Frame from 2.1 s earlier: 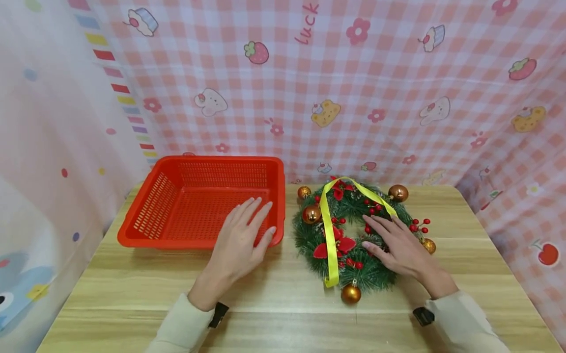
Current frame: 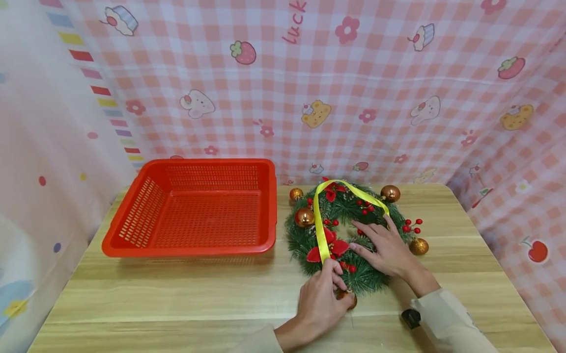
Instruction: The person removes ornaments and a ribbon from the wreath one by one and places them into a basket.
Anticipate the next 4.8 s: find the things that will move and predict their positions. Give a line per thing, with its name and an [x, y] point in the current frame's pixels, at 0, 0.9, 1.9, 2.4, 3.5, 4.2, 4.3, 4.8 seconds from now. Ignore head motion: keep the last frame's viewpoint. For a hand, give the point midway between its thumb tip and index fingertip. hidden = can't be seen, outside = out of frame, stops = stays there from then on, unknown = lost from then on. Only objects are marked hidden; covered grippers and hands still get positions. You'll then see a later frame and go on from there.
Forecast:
small matte gold ball ornament: [349, 299] [352, 299] [352, 302] [351, 304] [362, 293] [361, 302] [364, 303] [338, 271]
left hand: [344, 280] [345, 270] [345, 271] [344, 275] [356, 260] [360, 270] [362, 271] [335, 242]

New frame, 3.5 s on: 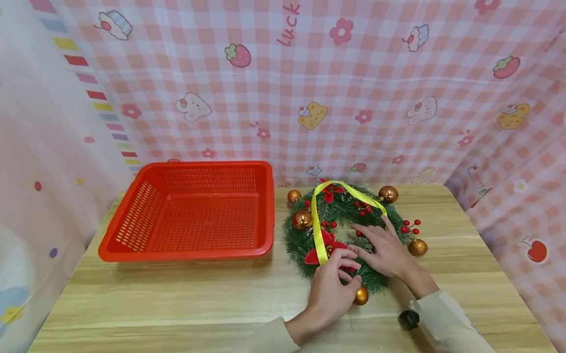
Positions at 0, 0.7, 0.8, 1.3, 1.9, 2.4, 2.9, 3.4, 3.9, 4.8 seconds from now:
small matte gold ball ornament: [360, 295] [360, 304] [362, 305] [336, 273] [255, 230] [229, 223] [228, 229] hidden hidden hidden
left hand: [354, 262] [358, 272] [361, 273] [332, 244] [251, 206] [224, 202] [224, 205] [264, 212] [276, 216] [275, 215]

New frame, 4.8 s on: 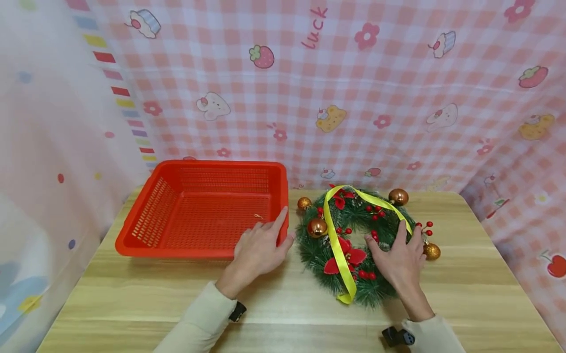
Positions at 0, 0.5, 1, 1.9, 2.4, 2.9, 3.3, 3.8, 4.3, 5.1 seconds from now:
shiny copper ball ornament: [317, 228] [317, 228] [317, 228] [336, 246] [350, 235] [354, 230] [356, 225] [351, 223] [342, 221] [324, 217]
left hand: [289, 217] [289, 217] [289, 218] [331, 239] [342, 231] [350, 225] [352, 222] [348, 217] [339, 214] [324, 208]

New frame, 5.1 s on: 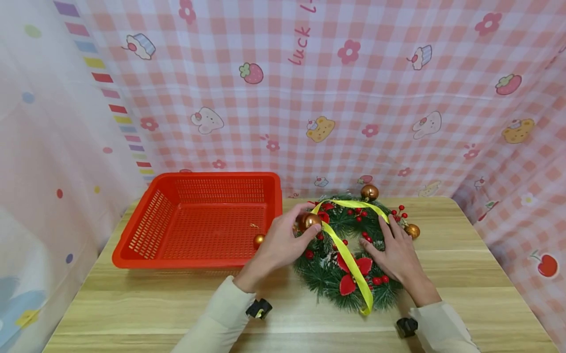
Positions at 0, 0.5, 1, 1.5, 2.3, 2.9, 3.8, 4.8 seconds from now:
shiny copper ball ornament: [311, 223] [305, 216] [287, 218] [256, 220] [229, 223] [229, 224] [222, 237] [222, 237]
left hand: [316, 214] [310, 207] [291, 207] [262, 210] [237, 213] [237, 215] [244, 218] [281, 224]

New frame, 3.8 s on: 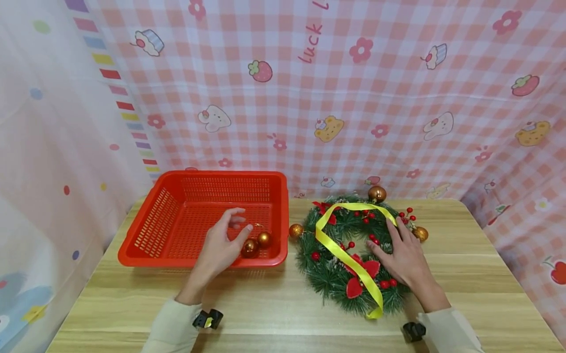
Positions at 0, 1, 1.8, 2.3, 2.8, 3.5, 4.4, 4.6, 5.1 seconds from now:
left hand: [250, 218] [287, 225] stops

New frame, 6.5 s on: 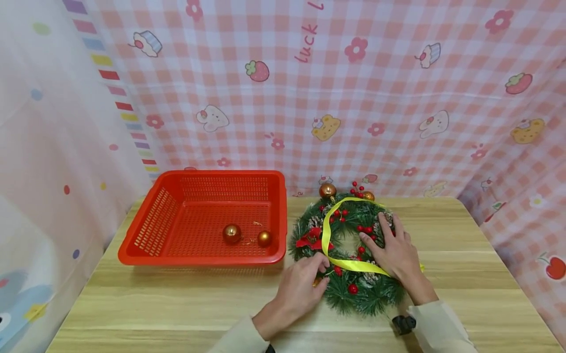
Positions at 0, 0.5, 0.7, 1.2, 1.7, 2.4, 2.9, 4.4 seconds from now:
glittery gold ball ornament: [314, 283] [317, 283] [315, 280] hidden hidden hidden [336, 283] [316, 276]
left hand: [326, 269] [323, 271] [322, 268] [323, 261] [330, 259] [331, 257] [339, 261] [322, 252]

